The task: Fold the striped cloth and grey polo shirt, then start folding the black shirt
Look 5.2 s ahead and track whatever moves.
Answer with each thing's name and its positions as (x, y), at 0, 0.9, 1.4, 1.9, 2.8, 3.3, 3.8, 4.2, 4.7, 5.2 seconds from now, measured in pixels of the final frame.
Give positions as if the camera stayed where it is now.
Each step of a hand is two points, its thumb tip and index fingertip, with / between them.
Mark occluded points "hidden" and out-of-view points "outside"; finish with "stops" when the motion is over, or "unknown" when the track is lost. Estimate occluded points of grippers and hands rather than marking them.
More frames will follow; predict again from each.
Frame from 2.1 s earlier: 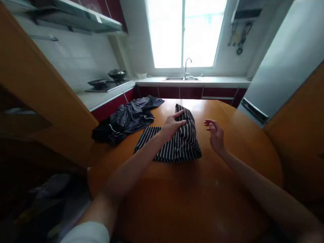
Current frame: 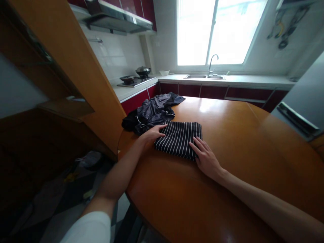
black and white striped cloth: (179, 139) (180, 140) (182, 141) (179, 140) (179, 140) (208, 139) (271, 135) (284, 132) (277, 135) (279, 133)
left hand: (166, 136)/(168, 125) (179, 134)/(180, 128) (175, 132)/(174, 126) (174, 130)/(175, 124) (165, 135)/(162, 135) (188, 134)/(184, 135) (246, 130)/(243, 129) (250, 129)/(246, 130) (230, 123)/(226, 131) (228, 124)/(224, 132)
right hand: (200, 157)/(189, 143) (184, 137)/(183, 129) (197, 127)/(201, 125) (184, 144)/(181, 139) (200, 138)/(203, 141) (224, 137)/(228, 138) (288, 130)/(287, 130) (251, 135)/(255, 132) (254, 122)/(262, 119) (239, 124)/(244, 121)

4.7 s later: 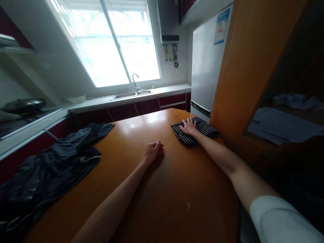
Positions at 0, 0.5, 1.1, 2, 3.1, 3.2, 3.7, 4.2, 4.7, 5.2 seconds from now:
black and white striped cloth: (195, 130) (188, 130) (188, 132) (188, 134) (161, 159) stops
left hand: (162, 139)/(163, 147) (160, 141)/(162, 148) (161, 141)/(163, 148) (161, 142)/(163, 149) (135, 141)/(141, 146) (133, 144)/(139, 148) (145, 148)/(146, 151) (110, 158)/(110, 155) (88, 175)/(87, 175) (85, 174)/(88, 174)
right hand: (180, 126)/(184, 121) (172, 132)/(175, 127) (200, 127)/(203, 123) (181, 138)/(180, 133) (154, 149)/(155, 143) (153, 147)/(155, 141) (154, 148)/(155, 144) stops

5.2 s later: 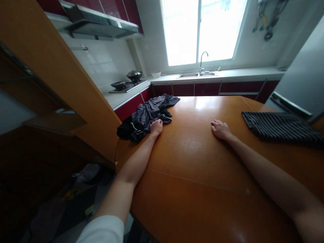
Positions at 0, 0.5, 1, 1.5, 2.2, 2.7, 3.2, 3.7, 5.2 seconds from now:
grey polo shirt: (149, 116) (149, 116) (157, 122) (158, 122) (171, 120) (181, 122) (189, 131) (193, 137) (197, 147)
left hand: (162, 122)/(163, 124) (167, 122)/(168, 124) (191, 134)/(189, 137) (196, 137)/(194, 139) (176, 124)/(175, 124) (177, 125)/(176, 125) (184, 130)/(180, 135) (179, 125)/(181, 123) (180, 126)/(182, 125)
right hand: (212, 126)/(211, 124) (212, 127)/(211, 124) (209, 126)/(206, 122) (200, 135)/(193, 134) (212, 128)/(208, 129) (213, 123)/(210, 122) (206, 125)/(209, 130) (204, 129)/(201, 128) (214, 128)/(213, 129)

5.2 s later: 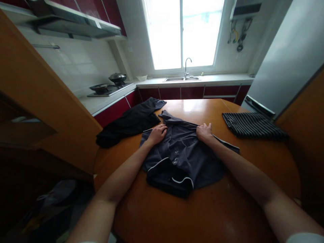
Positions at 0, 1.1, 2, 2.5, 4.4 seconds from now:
grey polo shirt: (183, 150) (185, 152) (187, 148) (185, 145) (194, 152)
left hand: (167, 130)/(169, 128) (168, 131)/(170, 128) (168, 131)/(170, 127) (162, 129)/(161, 128) (163, 114)/(161, 112)
right hand: (199, 130)/(198, 131) (179, 120)/(181, 119) (209, 109)/(209, 107) (211, 145)/(209, 140) (211, 112)/(212, 112)

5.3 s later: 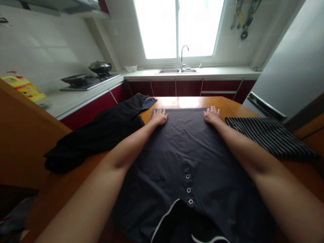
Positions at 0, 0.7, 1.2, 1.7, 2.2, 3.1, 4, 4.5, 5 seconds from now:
grey polo shirt: (187, 161) (186, 158) (186, 158) (187, 167) (187, 165) (189, 164) (190, 166) (190, 174) (193, 173)
left hand: (169, 115)/(165, 110) (183, 134)/(185, 125) (180, 174)/(187, 159) (174, 225)/(187, 210) (158, 196)/(166, 179) (120, 180)/(110, 180) (132, 157)/(132, 154) (137, 162)/(138, 160) (137, 160)/(137, 161)
right hand: (202, 112)/(206, 108) (186, 132)/(184, 125) (192, 156)/(189, 144) (194, 184)/(190, 165) (191, 187)/(185, 168) (193, 187)/(187, 166) (192, 182)/(186, 173) outside outside

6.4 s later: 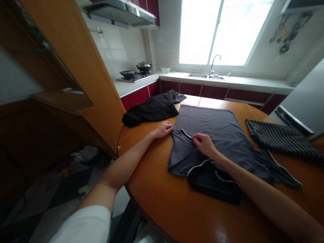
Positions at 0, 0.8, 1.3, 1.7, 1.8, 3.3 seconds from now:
left hand: (173, 128)/(173, 131) (175, 131)/(172, 133) (174, 129)/(173, 132) (175, 131)/(171, 133) (172, 131)/(170, 132) (191, 149)/(194, 139)
right hand: (194, 139)/(191, 141) (197, 138)/(194, 137) (196, 140)/(192, 140) (198, 138)/(194, 138) (197, 139)/(194, 139) (166, 221)/(158, 205)

